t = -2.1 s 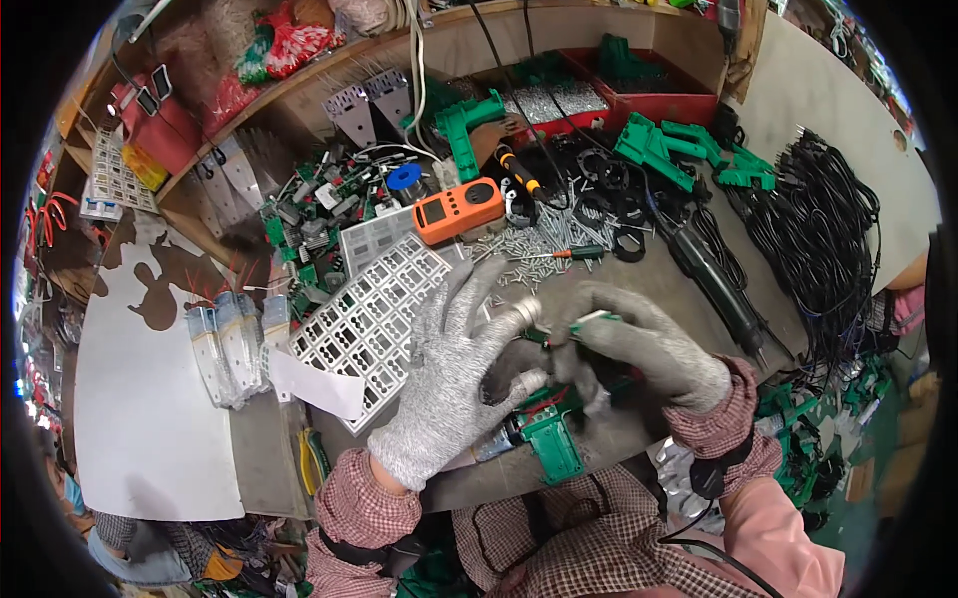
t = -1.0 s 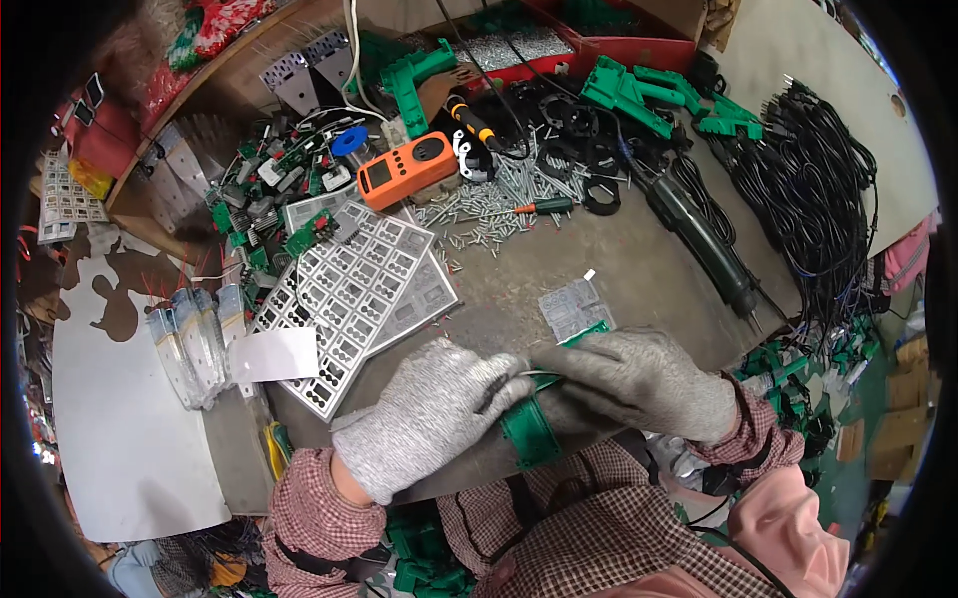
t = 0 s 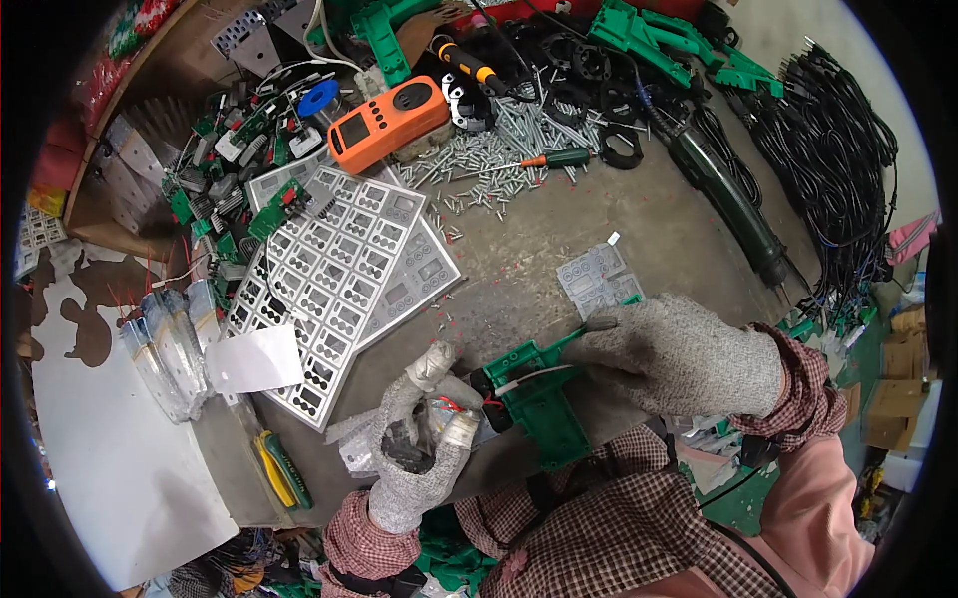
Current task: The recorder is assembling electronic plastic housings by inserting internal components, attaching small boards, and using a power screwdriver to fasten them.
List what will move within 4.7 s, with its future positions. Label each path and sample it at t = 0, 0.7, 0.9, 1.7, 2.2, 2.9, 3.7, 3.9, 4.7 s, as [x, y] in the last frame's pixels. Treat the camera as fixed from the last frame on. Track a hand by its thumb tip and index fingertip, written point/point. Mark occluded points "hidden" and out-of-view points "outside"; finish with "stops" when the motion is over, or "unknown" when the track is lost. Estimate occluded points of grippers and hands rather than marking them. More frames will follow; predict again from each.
bundled black power cord: [728, 152] [728, 152] [728, 152] [728, 152] [728, 152] [728, 152] [728, 152] [728, 152] [767, 122]
green circuit board with heat sink and white wire: hidden hidden hidden [561, 355] [564, 383] [551, 422] [550, 431] stops
left hand: [471, 418]/[430, 345] [483, 463]/[445, 393] [498, 459]/[443, 370] [519, 401]/[499, 317] [533, 394]/[517, 326] [554, 479]/[535, 441] [542, 495]/[539, 478] [538, 494]/[535, 476] [535, 394]/[529, 368]
right hand: [603, 378]/[584, 358] [539, 408]/[516, 385] [526, 406]/[504, 379] [578, 355]/[562, 318] [583, 374]/[572, 335] [539, 379]/[527, 342] [552, 400]/[527, 353] [544, 395]/[520, 348] [757, 115]/[749, 119]

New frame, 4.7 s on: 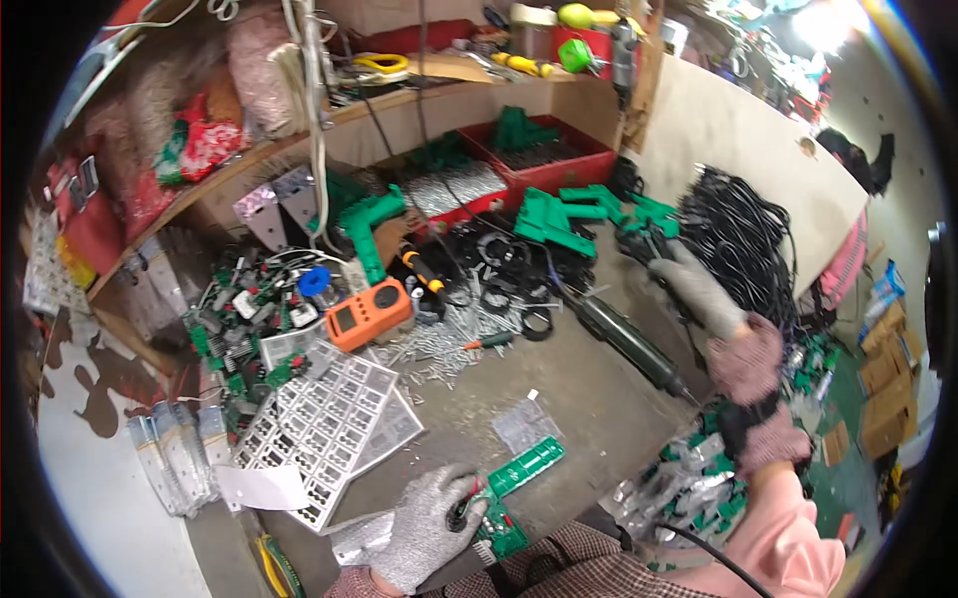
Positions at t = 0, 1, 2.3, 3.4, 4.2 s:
bundled black power cord: [659, 266] [532, 325] [515, 344] stops
left hand: [486, 504]/[480, 486] [470, 501]/[466, 490] [430, 481]/[391, 443] [442, 499]/[433, 487] [433, 483]/[430, 500]
right hand: [650, 263]/[648, 265] [633, 356]/[599, 347] [449, 480]/[447, 468] [451, 493]/[437, 474] [452, 494]/[439, 476]

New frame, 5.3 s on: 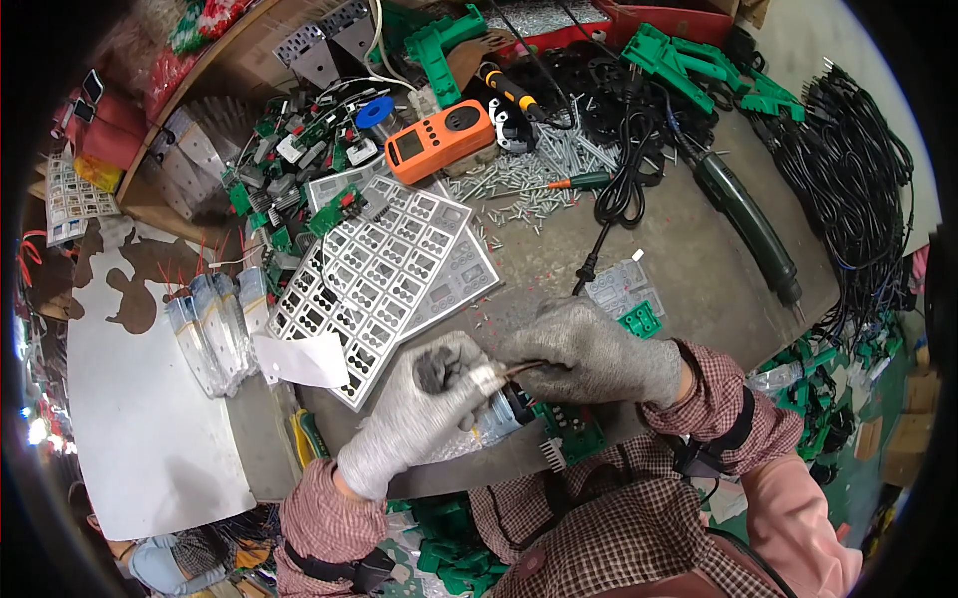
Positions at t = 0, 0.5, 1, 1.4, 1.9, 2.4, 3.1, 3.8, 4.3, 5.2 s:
green plastic housing with wrapped heating plate: [545, 398] [545, 398] [545, 398] [545, 398] [545, 398] [545, 398] [545, 398] [545, 398] [549, 374] [549, 374]
left hand: [502, 371]/[486, 384] [497, 388]/[486, 370] [494, 377]/[482, 364] [496, 370]/[494, 361] [488, 379]/[486, 370] [490, 377]/[486, 371] [494, 383]/[484, 361] [496, 376]/[485, 355] [537, 433]/[552, 412] [548, 419]/[546, 383]
right hand: [516, 378]/[504, 357] [514, 373]/[502, 345] [514, 376]/[513, 350] [509, 374]/[510, 348] [509, 370]/[501, 346] [513, 371]/[505, 349] [516, 370]/[503, 344] [516, 364]/[500, 344] [587, 351]/[584, 318] [574, 424]/[561, 395]

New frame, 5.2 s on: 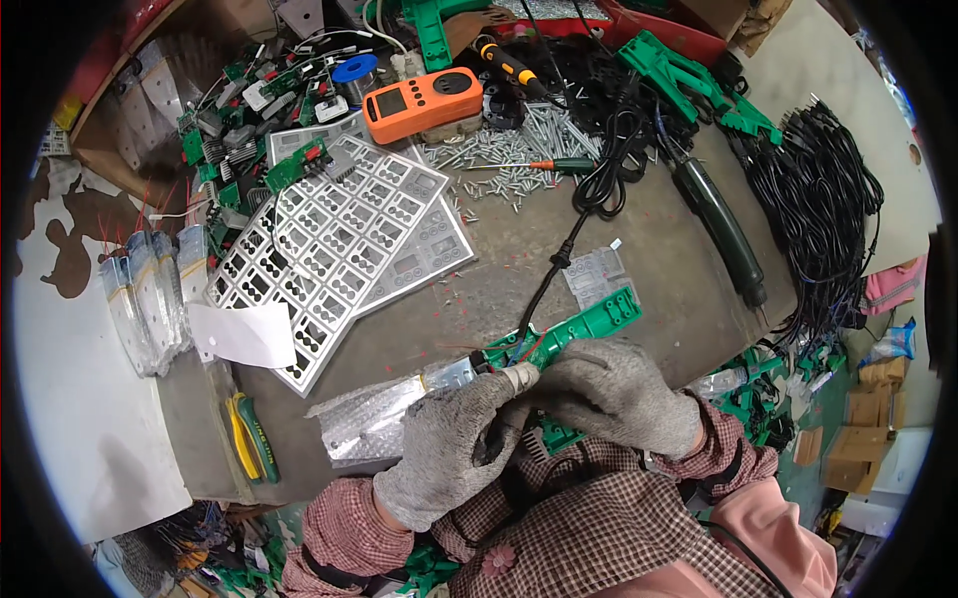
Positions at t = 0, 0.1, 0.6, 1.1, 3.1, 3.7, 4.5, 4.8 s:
dark green electric screwdriver: [723, 232] [723, 232] [729, 227] [747, 318] [754, 363] [758, 355] [756, 371] [772, 394]
left hand: [524, 409]/[526, 369] [525, 413]/[524, 370] [521, 417]/[552, 367] [511, 419]/[550, 349] [513, 427]/[550, 349] [517, 425]/[553, 351] [512, 437]/[531, 392] [512, 437]/[536, 382]
right hand: [549, 414]/[538, 383] [554, 415]/[535, 389] [726, 240]/[741, 204] [830, 307]/[729, 170] [795, 301]/[706, 216] [801, 331]/[737, 270] [761, 318]/[706, 278] [713, 307]/[660, 272]

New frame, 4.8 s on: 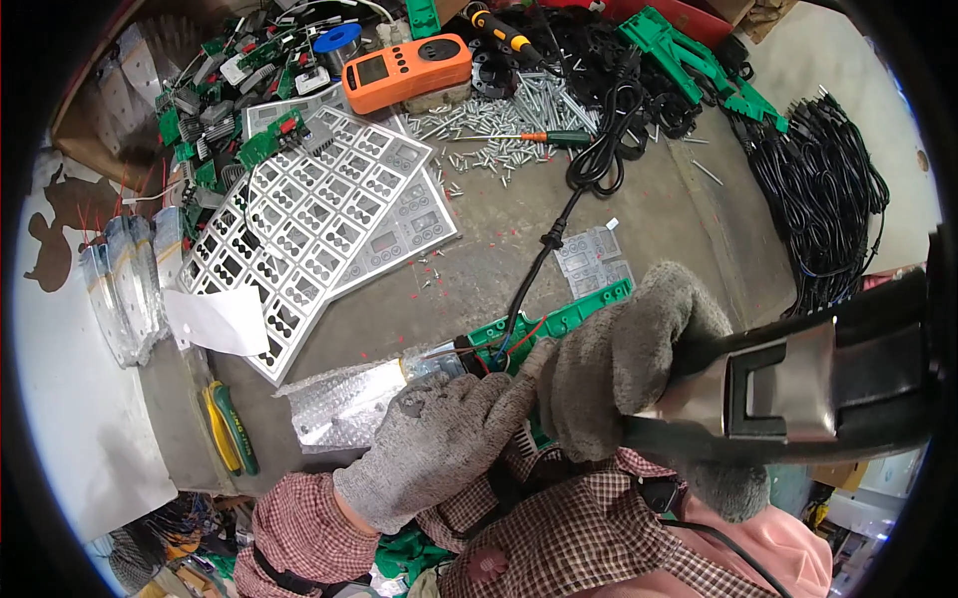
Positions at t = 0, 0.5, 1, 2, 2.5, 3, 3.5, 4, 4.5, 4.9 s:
dark green electric screwdriver: [771, 392] [691, 279] [598, 323] [796, 316] [753, 360] [769, 369] [773, 402] [734, 253] [597, 301] [805, 282]
green circuit board with heat sink and white wire: [531, 425] [542, 407] [538, 403] [536, 403] [537, 406] [539, 406] [541, 402] stops
left hand: [499, 429]/[525, 371] [523, 375]/[522, 358] [519, 367]/[508, 348] [484, 429]/[515, 395] [487, 425]/[522, 397] [489, 420]/[523, 395] [502, 433]/[527, 394] [438, 392]/[412, 341] [489, 330]/[467, 263] [501, 397]/[520, 362]
right hand: [715, 297]/[659, 257] [722, 261]/[633, 258] [591, 355]/[542, 317] [845, 345]/[803, 225] [820, 385]/[778, 249] [736, 330]/[638, 196] [733, 332]/[640, 237] [775, 241]/[684, 201] [594, 361]/[525, 286] [775, 300]/[758, 193]

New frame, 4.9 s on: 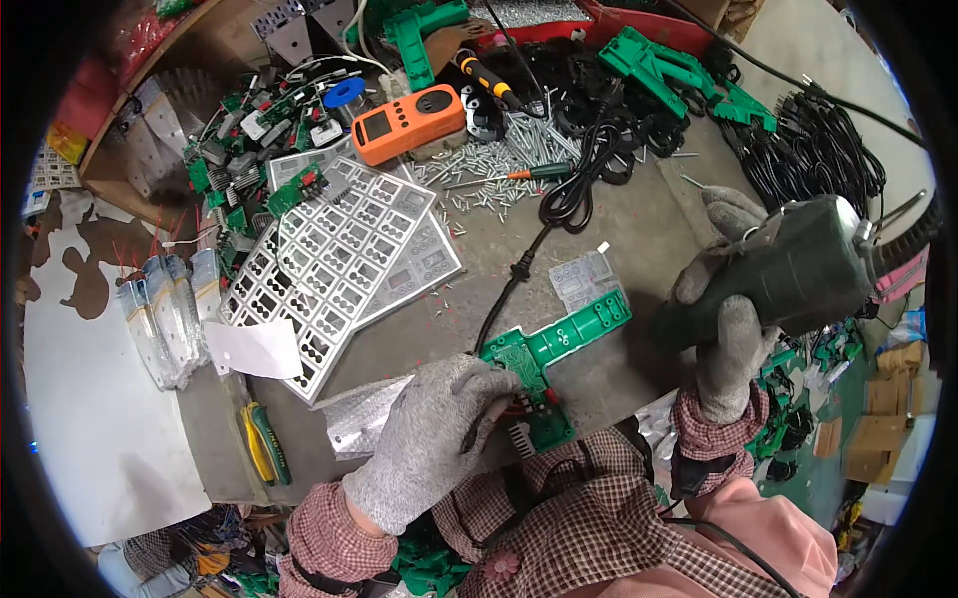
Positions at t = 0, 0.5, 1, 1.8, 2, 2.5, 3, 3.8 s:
dark green electric screwdriver: [771, 281] [765, 267] [765, 266] [764, 266] [764, 265] [763, 265] [764, 267] [714, 339]
left hand: [500, 409]/[514, 378] [492, 418]/[496, 393] stops
right hand: [728, 303]/[723, 200] [720, 282]/[738, 222] [696, 295]/[728, 241] [732, 290]/[742, 218] [737, 286]/[748, 230] [723, 291]/[729, 222] [729, 293]/[732, 219] [686, 359]/[665, 264]

